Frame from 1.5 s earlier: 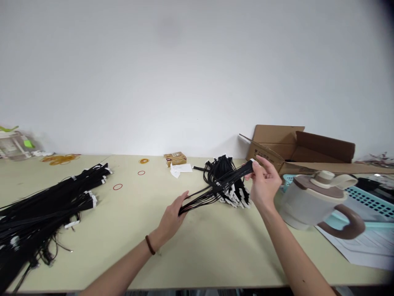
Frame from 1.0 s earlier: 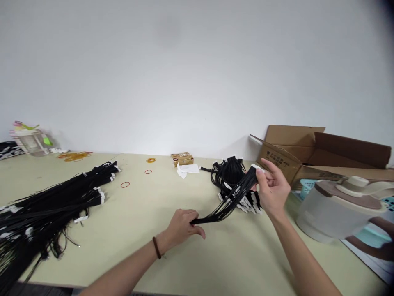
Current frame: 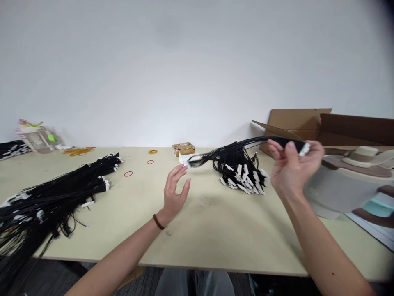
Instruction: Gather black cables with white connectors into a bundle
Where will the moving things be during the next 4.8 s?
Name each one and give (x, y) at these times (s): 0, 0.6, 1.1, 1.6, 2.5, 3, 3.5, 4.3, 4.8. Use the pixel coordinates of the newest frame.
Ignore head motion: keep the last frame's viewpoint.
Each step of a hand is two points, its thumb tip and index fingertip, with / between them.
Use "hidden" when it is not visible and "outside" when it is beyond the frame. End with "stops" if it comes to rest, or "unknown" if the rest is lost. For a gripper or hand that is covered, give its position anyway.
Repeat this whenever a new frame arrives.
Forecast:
black cable harness with white connectors: (243, 143) (240, 159) hidden hidden hidden hidden hidden hidden hidden
black cable harness with white connectors: hidden hidden hidden (98, 189) (65, 193) (122, 160) (195, 229) (197, 220) (204, 223)
left hand: (189, 183)/(188, 173) (193, 183)/(195, 182) (165, 169)/(166, 168) (107, 192)/(105, 186) (90, 159)/(95, 155) (124, 98)/(123, 96) (192, 180)/(191, 183) (198, 182)/(195, 182) (199, 182)/(200, 183)
right hand: (288, 144)/(305, 145) (242, 163)/(240, 157) (256, 158)/(253, 156) (258, 156)/(253, 157) (210, 195)/(210, 197) (212, 191)/(212, 194) (214, 185)/(211, 187) (197, 177)/(197, 187) (202, 180)/(203, 190)

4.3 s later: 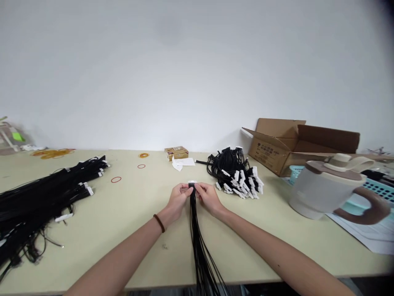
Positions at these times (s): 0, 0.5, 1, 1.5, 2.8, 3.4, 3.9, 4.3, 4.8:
black cable harness with white connectors: (195, 229) (203, 231) (202, 233) (202, 234) (203, 236) (204, 234) (204, 233) (198, 231) (196, 232)
left hand: (195, 188)/(192, 188) (197, 188)/(197, 188) (196, 187)/(196, 188) (197, 187)/(196, 188) (196, 192)/(195, 190) (196, 193)/(195, 189) (198, 192)/(194, 189) (198, 187)/(196, 186) (199, 189)/(200, 188)
right hand: (194, 182)/(194, 192) (199, 185)/(200, 195) (200, 185)/(201, 195) (201, 186)/(201, 196) (201, 191)/(207, 198) (201, 192)/(203, 195) (198, 191)/(198, 192) (200, 187)/(201, 189) (200, 186)/(205, 184)

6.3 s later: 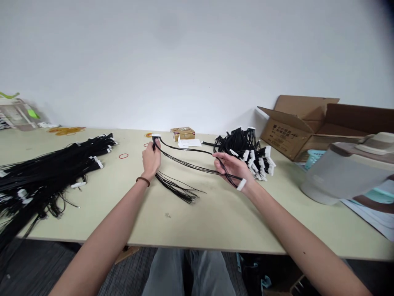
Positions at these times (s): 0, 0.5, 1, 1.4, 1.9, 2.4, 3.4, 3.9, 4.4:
black cable harness with white connectors: (171, 177) (167, 171) (170, 172) (184, 181) (190, 192) (195, 201) (194, 200) (195, 197) (202, 199)
left hand: (158, 140)/(158, 149) (145, 145)/(146, 154) (159, 145)/(157, 150) (167, 144)/(174, 155) (190, 155)/(197, 173) (203, 166)/(208, 186) (204, 169)/(205, 173) (200, 165)/(197, 170) (203, 168)/(201, 175)
right hand: (223, 154)/(213, 157) (212, 159)/(212, 157) (215, 157)/(213, 158) (214, 159)/(215, 160) (213, 158)/(213, 160) (209, 161)/(210, 161) (203, 167)/(203, 165) (209, 160)/(206, 161) (205, 167)/(205, 168)

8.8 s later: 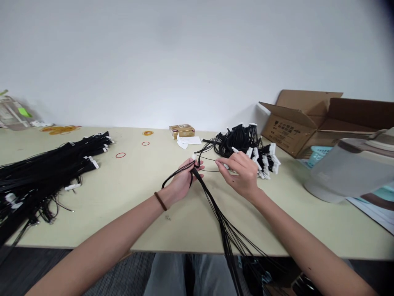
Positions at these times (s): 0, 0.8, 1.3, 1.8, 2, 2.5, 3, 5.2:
left hand: (196, 162)/(197, 163) (196, 159)/(198, 163) (195, 158)/(199, 163) (205, 166)/(207, 172) (206, 166)/(209, 171) (205, 166)/(209, 170) (202, 169)/(205, 168) (203, 170)/(205, 171)
right hand: (219, 163)/(218, 163) (220, 163)/(218, 163) (219, 164)/(217, 164) (211, 169)/(211, 171) (211, 169)/(210, 173) (212, 167)/(209, 170) (206, 178)/(199, 179) (205, 177)/(201, 176)

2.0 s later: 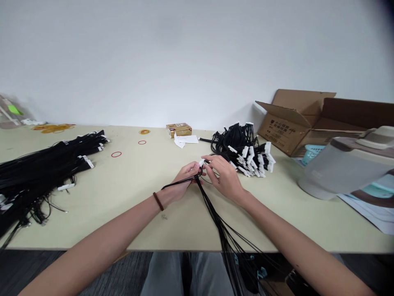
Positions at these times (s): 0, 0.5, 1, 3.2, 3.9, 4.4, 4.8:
left hand: (202, 166)/(206, 170) (202, 165)/(206, 169) (199, 168)/(201, 167) (200, 169)/(202, 170) (197, 165)/(198, 166) (193, 162)/(194, 167) (197, 162)/(198, 164)
right hand: (208, 168)/(207, 172) (209, 166)/(206, 169) (202, 177)/(196, 178) (202, 176)/(197, 175) (211, 167)/(206, 164) (251, 141)/(246, 138) (211, 167)/(209, 167)

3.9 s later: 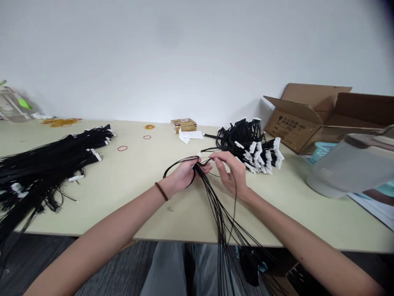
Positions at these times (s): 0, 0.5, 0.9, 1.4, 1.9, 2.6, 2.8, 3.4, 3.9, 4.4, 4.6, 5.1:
right hand: (216, 162)/(211, 159) (258, 136)/(253, 133) (216, 162)/(214, 161) (215, 161)/(217, 162) (217, 160)/(219, 164) (218, 160)/(219, 163) (218, 160)/(219, 163) (217, 161)/(219, 164) (217, 162)/(218, 165) (215, 161)/(215, 162) (214, 161)/(215, 163) (214, 162)/(212, 164)

